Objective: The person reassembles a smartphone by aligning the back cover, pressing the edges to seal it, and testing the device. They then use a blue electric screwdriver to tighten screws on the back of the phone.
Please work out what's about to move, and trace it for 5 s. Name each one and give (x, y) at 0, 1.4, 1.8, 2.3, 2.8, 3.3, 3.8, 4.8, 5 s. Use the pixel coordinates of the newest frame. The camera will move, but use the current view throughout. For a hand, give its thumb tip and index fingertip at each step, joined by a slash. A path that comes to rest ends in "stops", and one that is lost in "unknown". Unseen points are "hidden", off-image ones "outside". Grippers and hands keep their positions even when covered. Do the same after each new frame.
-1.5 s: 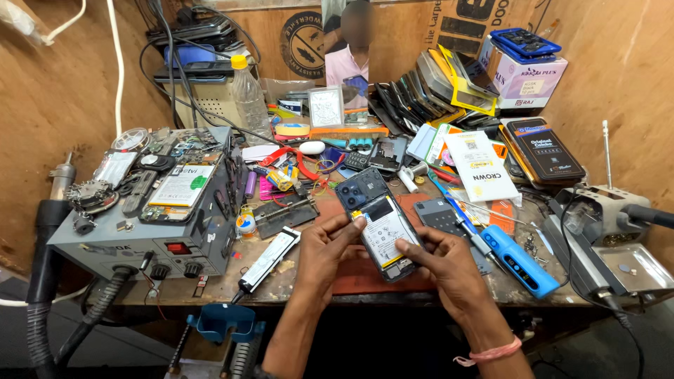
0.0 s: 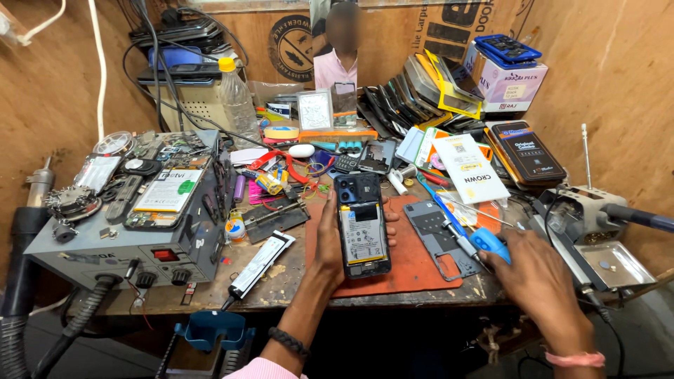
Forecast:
blue electric screwdriver: (497, 254) (401, 275) stops
left hand: (328, 191)/(385, 200) (354, 201)/(369, 198) (358, 204)/(374, 207) (361, 205)/(375, 206) (358, 205)/(374, 202) (361, 208)/(377, 205) (360, 207)/(376, 204) (365, 207)/(379, 205) (366, 209)/(380, 204)
right hand: (486, 253)/(505, 239) (387, 247)/(386, 258) (387, 245)/(388, 249) (387, 242)/(385, 247) (386, 251)/(382, 251) (383, 250)/(379, 252) (385, 249)/(382, 256) (392, 244)/(385, 250) (393, 243)/(384, 250)

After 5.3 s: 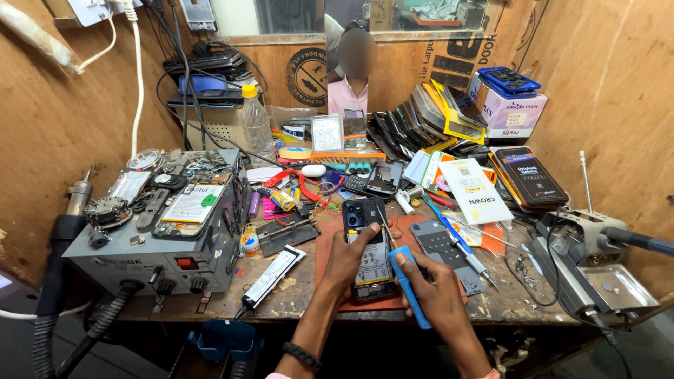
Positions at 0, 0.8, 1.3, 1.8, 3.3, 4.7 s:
blue electric screwdriver: (410, 285) (410, 287) (410, 283) (413, 283) (417, 285) (404, 298)
left hand: (376, 225)/(390, 221) (377, 226)/(390, 223) (372, 227)/(385, 225) (372, 230)/(382, 233) (375, 236)/(381, 233) (374, 234)/(382, 226)
right hand: (400, 257)/(392, 271) (396, 261)/(389, 258) (394, 256)/(392, 273) (401, 256)/(396, 271) (404, 259)/(402, 280) (389, 265)/(378, 269)

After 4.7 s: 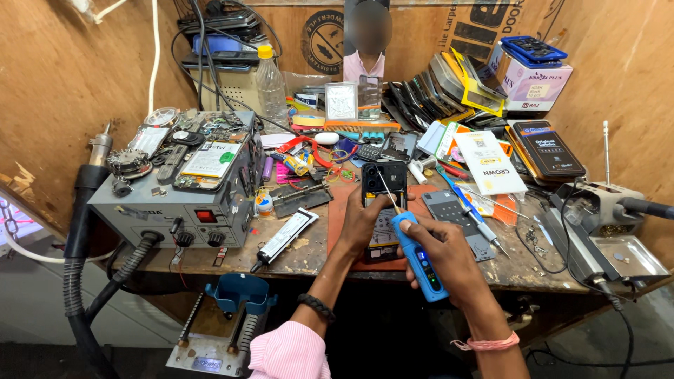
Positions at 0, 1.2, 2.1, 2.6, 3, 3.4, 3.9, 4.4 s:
blue electric screwdriver: (419, 256) (408, 261) (399, 264) stops
right hand: (407, 223)/(393, 229) (388, 234)/(390, 212) (380, 235)/(379, 225) (379, 234)/(383, 211) (378, 233)/(383, 209) (378, 232)/(380, 212) (381, 232)/(378, 216) (380, 235)/(379, 222)

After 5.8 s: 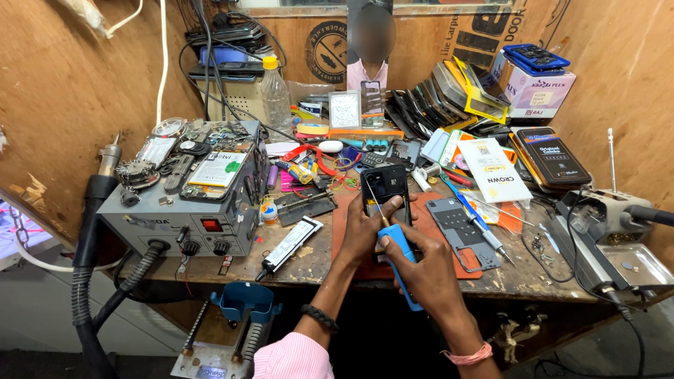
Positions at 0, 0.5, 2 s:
black smartphone with exposed battery: (385, 213) (386, 210) (402, 228)
blue electric screwdriver: (401, 266) (405, 237) (439, 244)
left hand: (399, 199)/(401, 186) (396, 199)/(400, 191) (383, 177)/(376, 181)
right hand: (384, 242)/(387, 219) (387, 233)/(406, 201) (408, 240)/(417, 221)

